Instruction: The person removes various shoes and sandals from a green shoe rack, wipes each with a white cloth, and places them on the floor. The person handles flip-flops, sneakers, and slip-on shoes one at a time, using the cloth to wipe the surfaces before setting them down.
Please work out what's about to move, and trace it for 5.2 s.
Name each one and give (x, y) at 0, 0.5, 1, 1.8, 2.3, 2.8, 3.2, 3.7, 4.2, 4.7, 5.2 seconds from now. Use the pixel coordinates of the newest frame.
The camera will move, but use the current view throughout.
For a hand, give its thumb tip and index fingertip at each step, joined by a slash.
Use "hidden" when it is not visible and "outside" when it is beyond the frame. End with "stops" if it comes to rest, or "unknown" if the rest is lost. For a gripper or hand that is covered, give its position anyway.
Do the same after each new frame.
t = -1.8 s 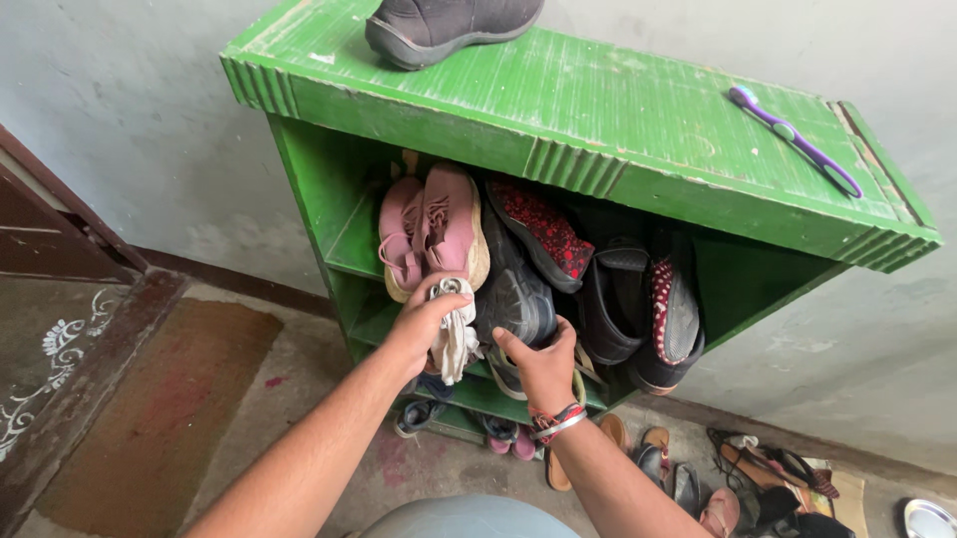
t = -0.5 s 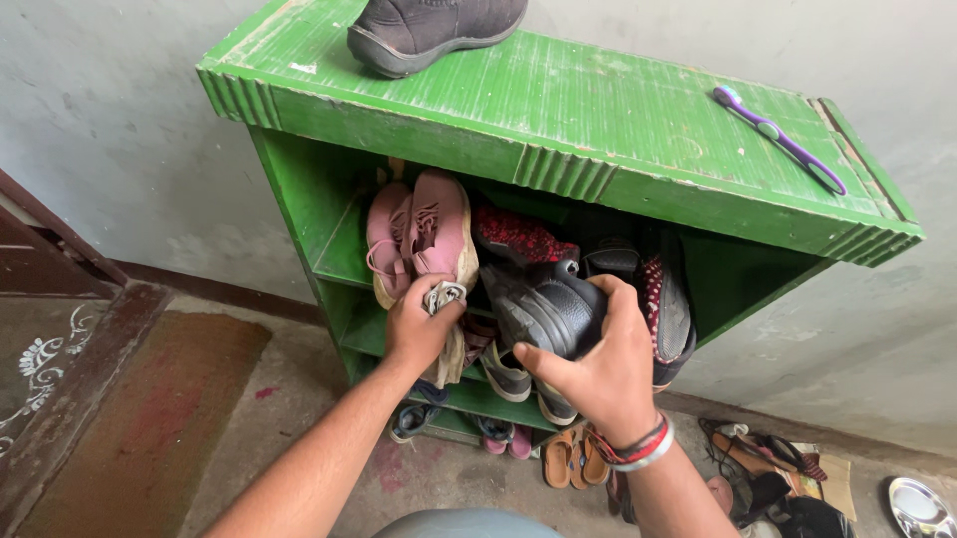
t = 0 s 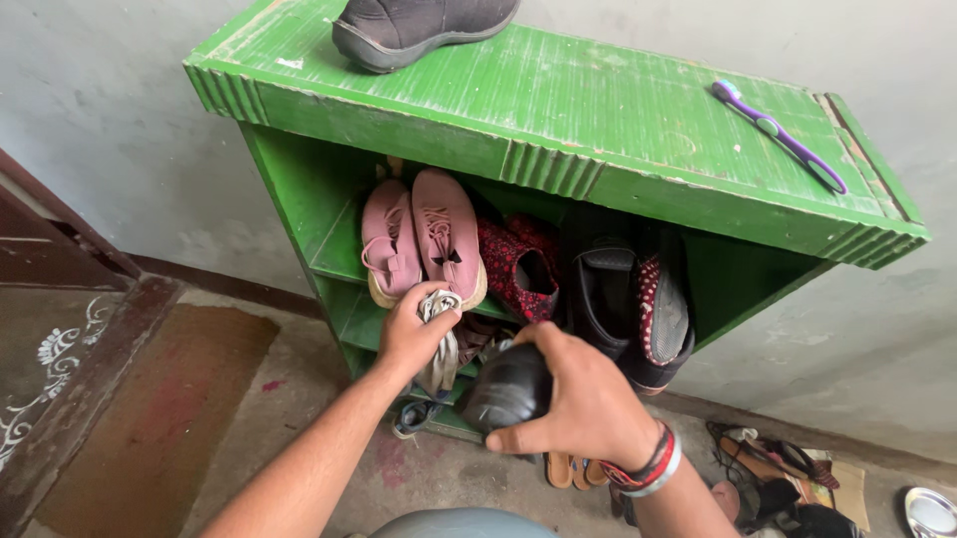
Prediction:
white cloth: (441, 341) (418, 420) (432, 490) (433, 521) outside outside outside outside (633, 536) (689, 526) outside
black leather shoe: (505, 389) (499, 455) (502, 460) (482, 511) outside outside outside (779, 525) (772, 489) (755, 449) (740, 440)
left hand: (454, 314)/(446, 289) (437, 382)/(429, 378) (465, 474)/(470, 447) (473, 531)/(493, 506) outside/(537, 511) outside/(611, 533) outside/(632, 513) (655, 535)/(647, 513) (655, 514)/(639, 496) (692, 504)/(670, 495) (665, 518)/(648, 512)
right hand: (496, 446)/(518, 342) (496, 504)/(476, 422) (512, 505)/(476, 430) outside/(499, 533) outside outside outside outside outside (712, 518)/(716, 517) (712, 497)/(719, 497)

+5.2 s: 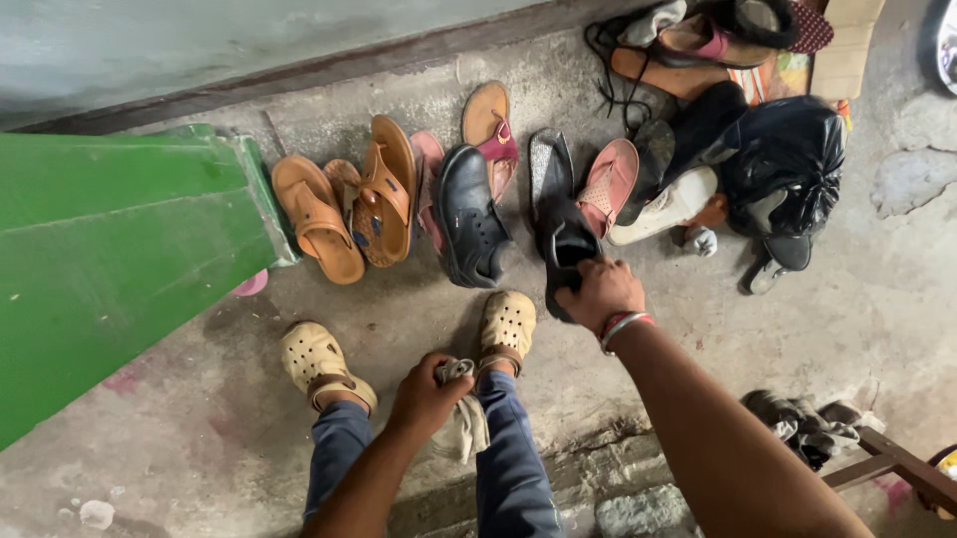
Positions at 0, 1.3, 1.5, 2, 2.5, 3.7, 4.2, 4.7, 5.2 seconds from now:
white cloth: (464, 418) (430, 379) (429, 380) (416, 390) (423, 391) (407, 393) (441, 455) hidden hidden
black leather shoe: (567, 254) (534, 185) (534, 185) (534, 185) (534, 185) (534, 185) (534, 185) hidden hidden
black leather shoe: (471, 215) (471, 215) (471, 215) (488, 192) (484, 187) (484, 198) stops
left hand: (468, 380)/(450, 361) (446, 339)/(430, 322) (443, 341)/(427, 326) (430, 351)/(414, 338) (437, 351)/(420, 337) (404, 348)/(388, 334) (388, 487)/(406, 381) unknown
right hand: (562, 293)/(582, 275) (506, 303)/(513, 278) (495, 301)/(500, 276) (486, 257)/(510, 239) (490, 230)/(490, 231) (443, 281)/(433, 271) (466, 441)/(453, 381) unknown

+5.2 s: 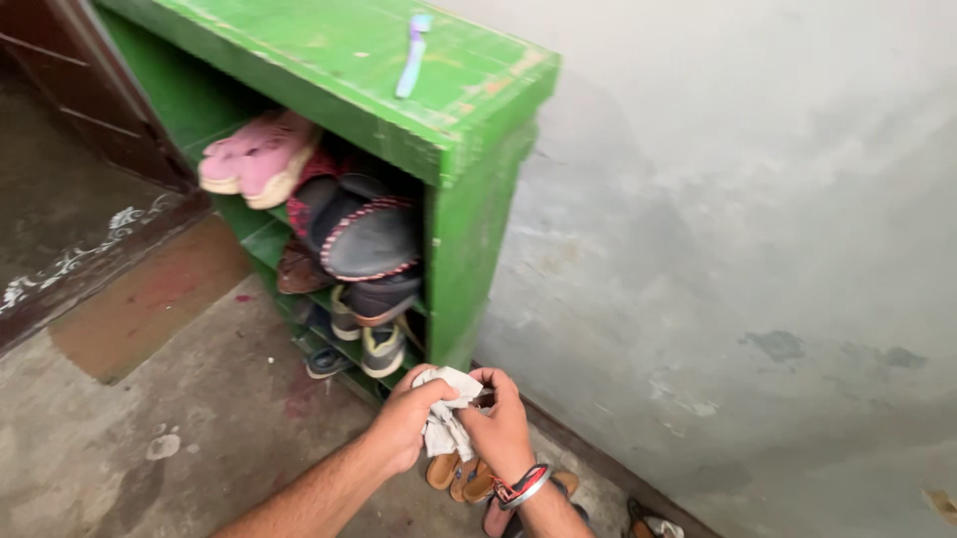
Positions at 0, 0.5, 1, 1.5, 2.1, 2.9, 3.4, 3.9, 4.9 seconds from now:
white cloth: (447, 411) (265, 375) (140, 361) (141, 298) (168, 233) (170, 194) (169, 197) (163, 189) (166, 173)
pink sneaker: (280, 161) (280, 161) (280, 161) (280, 161) (280, 161) (253, 143) (266, 153) (266, 151) (258, 158)
left hand: (451, 390)/(452, 377) (253, 348)/(264, 335) (135, 318)/(146, 322) (139, 260)/(154, 260) (178, 205)/(192, 204) (180, 176)/(204, 142) (179, 182)/(206, 151) (170, 184)/(199, 145) (161, 179)/(183, 141)
right hand: (459, 406)/(469, 379) (314, 370)/(313, 359) (210, 325)/(217, 315) (234, 235)/(241, 223) (230, 204)/(235, 194) (196, 169)/(215, 142) (216, 189)/(233, 159) (217, 204)/(228, 145) (200, 181)/(249, 168)

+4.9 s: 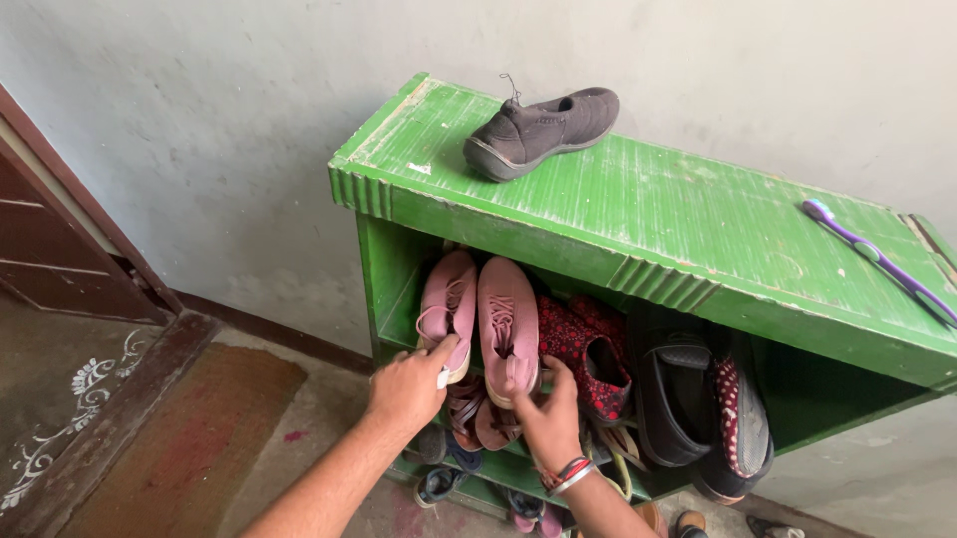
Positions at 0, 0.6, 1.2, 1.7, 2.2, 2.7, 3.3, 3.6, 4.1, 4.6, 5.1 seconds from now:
white cloth: (444, 378) (445, 379) (435, 399) (467, 536) outside outside outside outside outside outside outside
pink sneaker: (507, 326) (509, 336) (519, 388) (540, 471) outside outside outside outside outside outside (635, 537)
left hand: (437, 386)/(453, 335) (439, 389)/(455, 338) (430, 402)/(450, 337) (503, 525)/(489, 508) outside outside outside outside outside outside outside
right hand: (511, 385)/(549, 353) (525, 382)/(508, 395) (526, 461)/(505, 449) outside outside outside outside outside outside outside outside

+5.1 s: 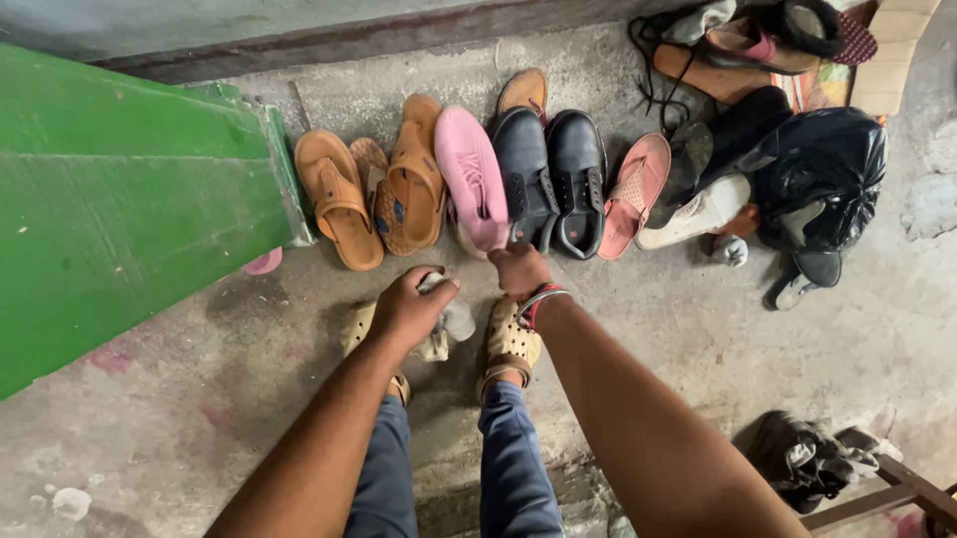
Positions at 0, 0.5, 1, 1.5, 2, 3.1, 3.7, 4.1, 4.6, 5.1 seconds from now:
white cloth: (443, 317) (453, 345) outside hidden hidden hidden hidden hidden hidden hidden
pink sneaker: (471, 179) (468, 226) stops
left hand: (455, 286)/(436, 273) (465, 308)/(444, 295) outside/(395, 504) unknown
right hand: (486, 261)/(497, 252) (483, 308)/(480, 303) outside unknown

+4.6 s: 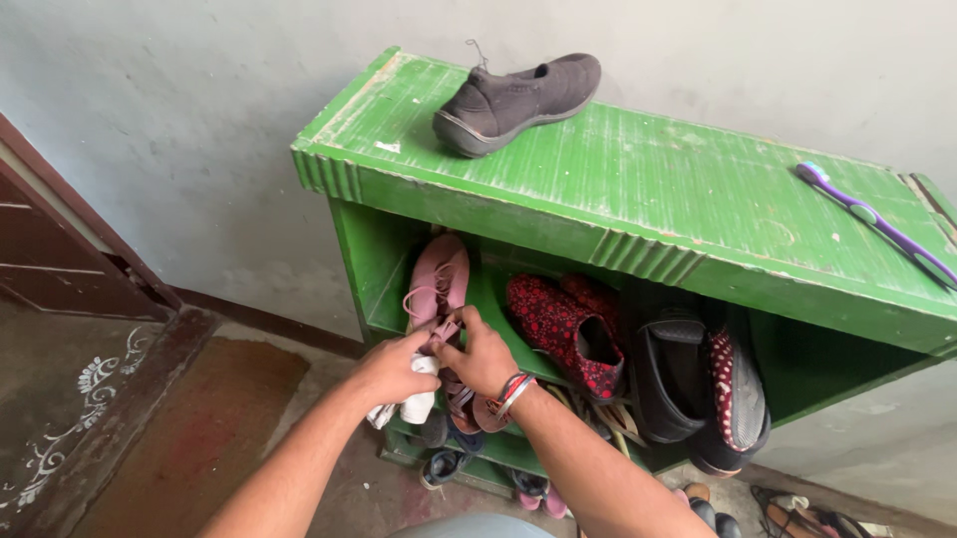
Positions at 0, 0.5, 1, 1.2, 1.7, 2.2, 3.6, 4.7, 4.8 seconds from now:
white cloth: (413, 393) (397, 394) (410, 403) (415, 443) outside outside outside outside outside
pink sneaker: (437, 290) (431, 295) (421, 308) (438, 342) outside outside outside (712, 479) (712, 479)
left hand: (434, 386)/(433, 342) (422, 382)/(422, 330) (433, 388)/(419, 343) (442, 426)/(440, 383) outside outside outside outside/(701, 527) outside/(703, 536)
right hand: (435, 349)/(453, 317) (432, 356)/(444, 317) (443, 359)/(456, 338) (464, 397)/(482, 388) outside outside outside outside outside

